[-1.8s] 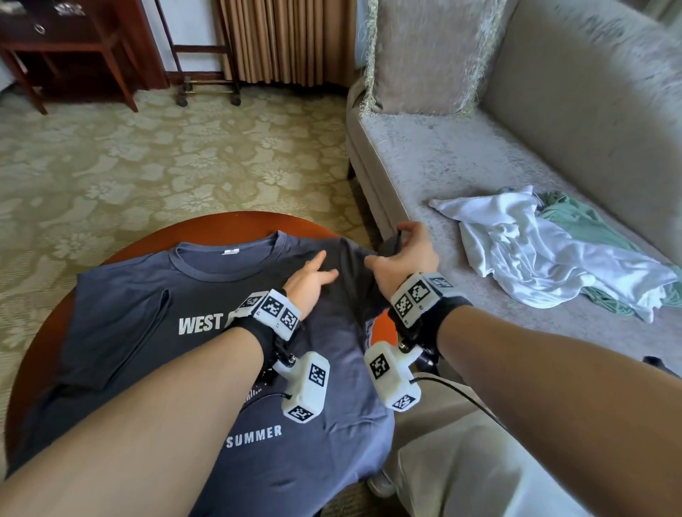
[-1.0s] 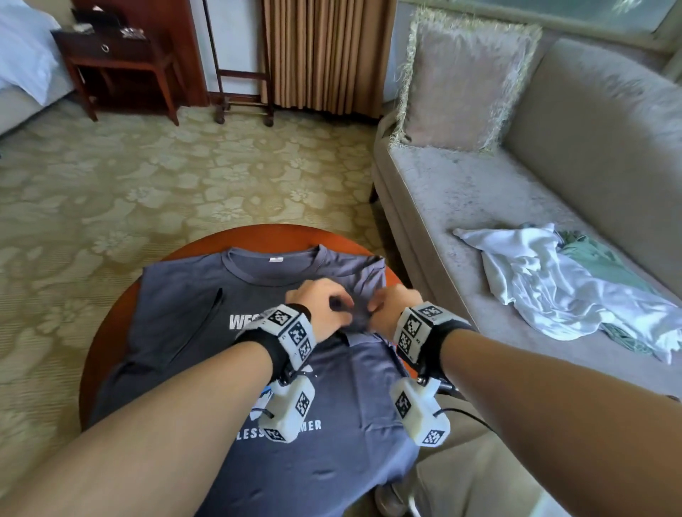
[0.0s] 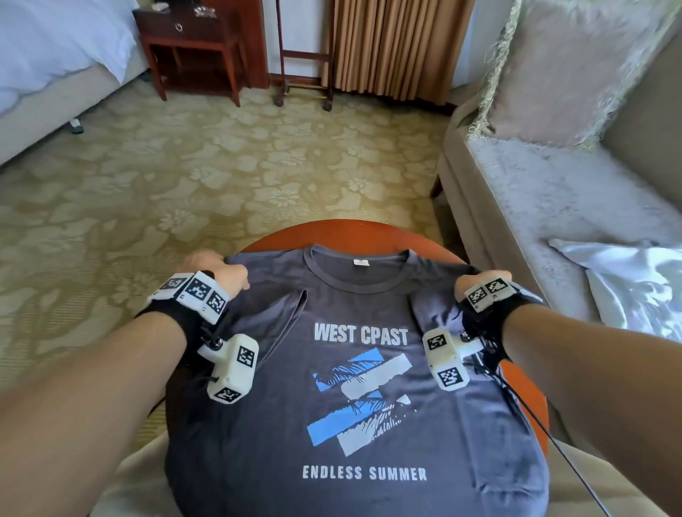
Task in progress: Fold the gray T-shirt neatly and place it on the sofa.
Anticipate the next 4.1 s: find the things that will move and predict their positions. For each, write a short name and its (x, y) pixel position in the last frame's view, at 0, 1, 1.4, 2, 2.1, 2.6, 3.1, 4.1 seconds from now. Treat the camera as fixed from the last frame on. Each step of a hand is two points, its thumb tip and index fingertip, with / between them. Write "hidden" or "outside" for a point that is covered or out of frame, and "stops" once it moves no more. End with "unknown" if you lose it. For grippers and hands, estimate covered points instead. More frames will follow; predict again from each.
gray printed T-shirt: (360, 394) (369, 353) (376, 434) (368, 474) (369, 470) (362, 480) (362, 457) (357, 401)
left hand: (249, 286)/(233, 279) (236, 203)/(245, 194) (206, 269)/(216, 255) (225, 383)/(218, 393) (217, 382)/(210, 397) (206, 417)/(181, 417) (296, 398)/(267, 336) (243, 293)/(234, 281)
right hand: (453, 283)/(471, 280) (496, 224)/(482, 222) (562, 278)/(532, 275) (504, 423)/(513, 402) (512, 407)/(527, 390) (530, 443)/(530, 419) (435, 426)/(471, 360) (446, 325)/(490, 286)

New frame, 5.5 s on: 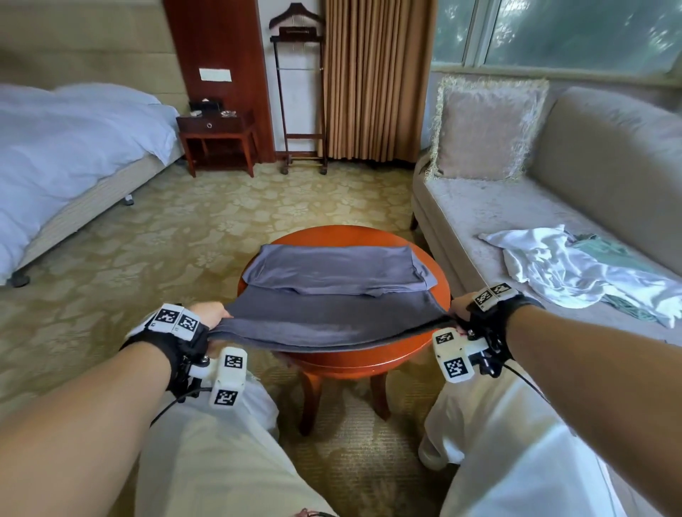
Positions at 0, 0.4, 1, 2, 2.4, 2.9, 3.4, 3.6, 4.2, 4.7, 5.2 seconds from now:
gray printed T-shirt: (337, 298) (337, 285) (334, 281) (337, 284) (334, 281) (327, 283) (331, 282) (331, 287) (349, 303) (353, 299) (353, 296)
left hand: (227, 318)/(227, 326) (227, 268)/(218, 273) (246, 248)/(246, 243) (270, 251)/(252, 244) (277, 286)/(270, 276) (274, 278)/(252, 279) (274, 294)/(264, 267) (282, 310)/(264, 289) (325, 340)/(302, 348) (324, 330)/(312, 327) (314, 276)/(307, 275)

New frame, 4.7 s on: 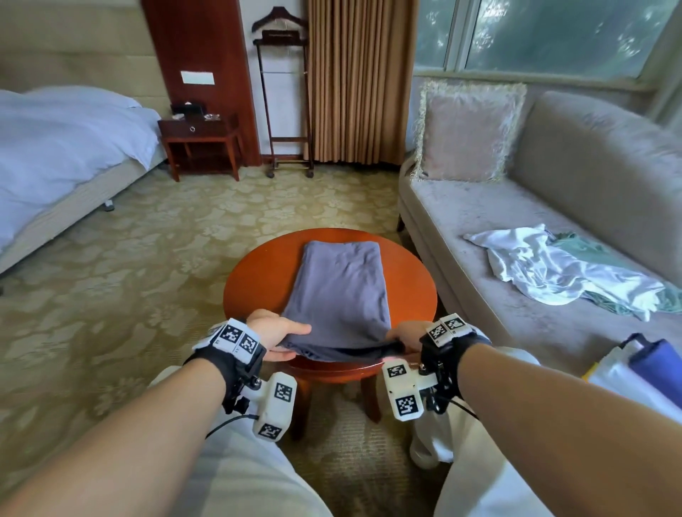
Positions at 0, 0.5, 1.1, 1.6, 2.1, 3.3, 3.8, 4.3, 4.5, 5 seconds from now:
left hand: (312, 334)/(300, 331) (301, 280)/(294, 279) (297, 256)/(286, 251) (305, 270)/(292, 277) (307, 260)/(296, 267) (308, 317)/(283, 324) (303, 330)/(292, 323) (301, 325)/(304, 301) (304, 319)/(302, 300) (298, 288)/(295, 288)
right hand: (392, 351)/(388, 360) (383, 290)/(389, 294) (382, 265)/(382, 262) (371, 275)/(381, 281) (373, 265)/(381, 266) (383, 315)/(391, 311) unknown

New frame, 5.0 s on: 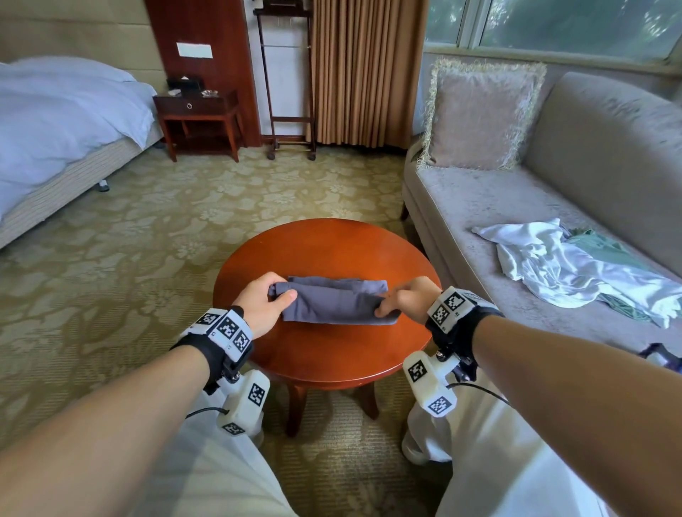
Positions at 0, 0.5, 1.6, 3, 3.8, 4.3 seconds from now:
gray printed T-shirt: (335, 301) (344, 304) (340, 303) (338, 307) (373, 331) (506, 297)
left hand: (292, 291)/(289, 290) (299, 279)/(290, 288) (311, 301)/(295, 286) (325, 294)/(306, 274) (349, 318)/(326, 316) (462, 298)/(437, 297)
right hand: (376, 312)/(383, 310) (383, 288)/(394, 294) (373, 292)/(381, 296) (358, 298)/(376, 279) (402, 328)/(418, 340) (533, 299)/(536, 301)

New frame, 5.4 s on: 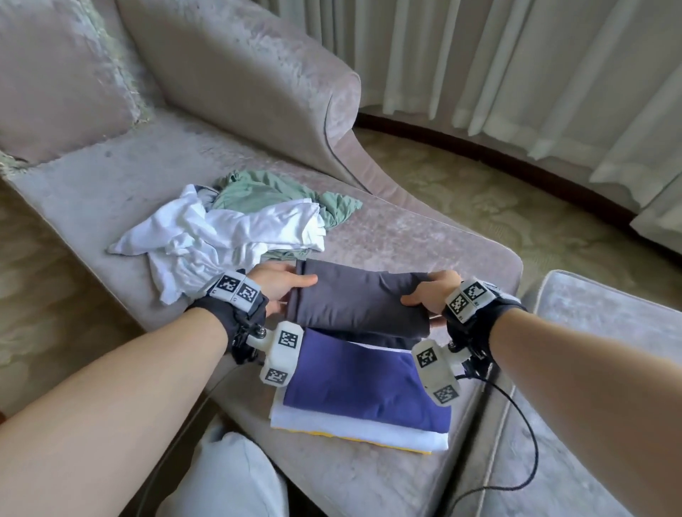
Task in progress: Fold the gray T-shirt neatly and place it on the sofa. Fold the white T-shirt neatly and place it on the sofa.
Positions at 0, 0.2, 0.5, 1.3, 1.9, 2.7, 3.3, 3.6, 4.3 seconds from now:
gray printed T-shirt: (359, 301) (362, 312) (349, 310) (322, 325) stops
white T-shirt: (213, 240) (213, 240) (213, 240) (213, 240) (152, 314) outside outside outside outside
left hand: (324, 281)/(312, 277) (324, 301)/(317, 294) (311, 295)/(305, 300) (202, 302)/(211, 304) outside unknown
right hand: (398, 305)/(410, 299) (393, 327)/(412, 314) (378, 296)/(389, 294) (242, 264)/(260, 259) (54, 282)/(107, 281) unknown

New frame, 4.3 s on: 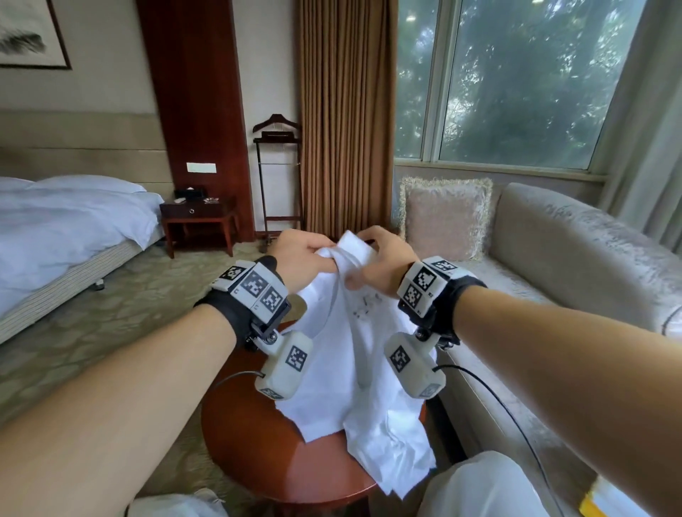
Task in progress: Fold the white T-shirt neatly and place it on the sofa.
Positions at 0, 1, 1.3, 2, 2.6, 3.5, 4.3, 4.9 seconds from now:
white T-shirt: (352, 357) (347, 354) (344, 347) (340, 352) (350, 370) (341, 419) (322, 415) (314, 418)
left hand: (342, 269)/(343, 262) (331, 225)/(305, 251) (312, 273)/(304, 277) (264, 245)/(246, 268) (278, 139)/(229, 180) (272, 292)/(256, 299) (264, 300)/(249, 318) (270, 322)/(242, 335)
right hand: (345, 282)/(353, 249) (347, 293)/(356, 278) (364, 240)/(371, 246) (373, 259)/(390, 258) (360, 231)/(375, 243) (390, 293)/(420, 314) (372, 303)/(400, 322) (355, 320)/(384, 334)

